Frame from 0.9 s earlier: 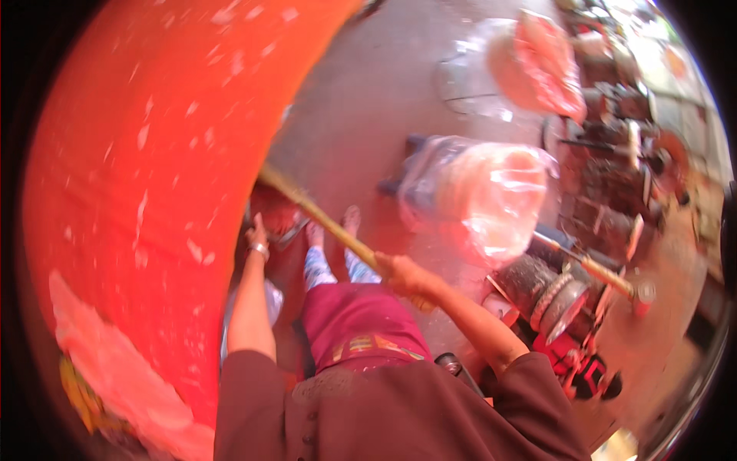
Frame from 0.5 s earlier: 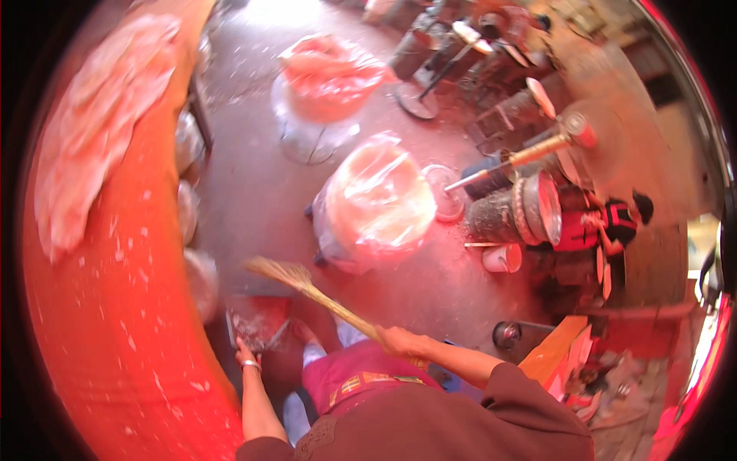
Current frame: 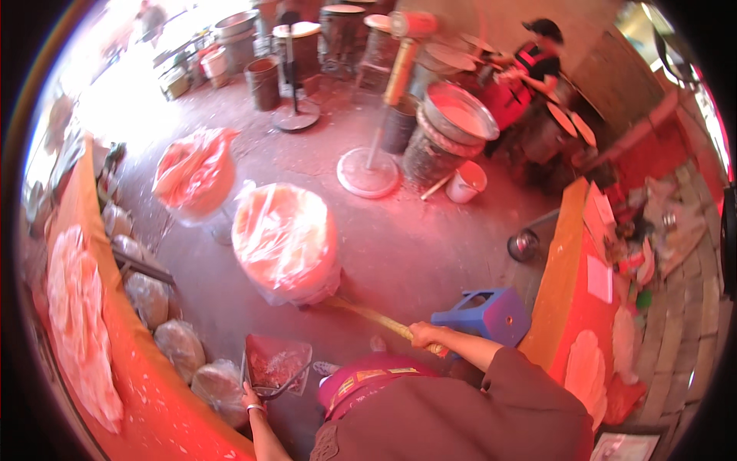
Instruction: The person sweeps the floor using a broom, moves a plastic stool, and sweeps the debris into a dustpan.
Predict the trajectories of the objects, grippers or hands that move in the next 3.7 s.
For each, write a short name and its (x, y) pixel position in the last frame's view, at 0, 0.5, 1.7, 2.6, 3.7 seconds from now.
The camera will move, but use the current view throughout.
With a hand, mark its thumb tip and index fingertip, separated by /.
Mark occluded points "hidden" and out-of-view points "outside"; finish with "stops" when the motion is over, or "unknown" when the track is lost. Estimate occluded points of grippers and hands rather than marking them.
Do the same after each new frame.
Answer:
straw broom with yellow handle: (377, 317) (457, 298) (525, 276) (525, 271) (535, 278)
long-handled metal dustpan: (276, 365) (315, 357) (458, 250) (512, 204) (547, 193)
left hand: (244, 382)/(256, 392) (274, 344)/(276, 358) (436, 231)/(432, 236) (509, 170)/(511, 176) (545, 161)/(545, 166)
right hand: (415, 344)/(415, 340) (475, 340)/(474, 335) (538, 297)/(537, 307) (538, 302)/(541, 304) (527, 303)/(528, 308)

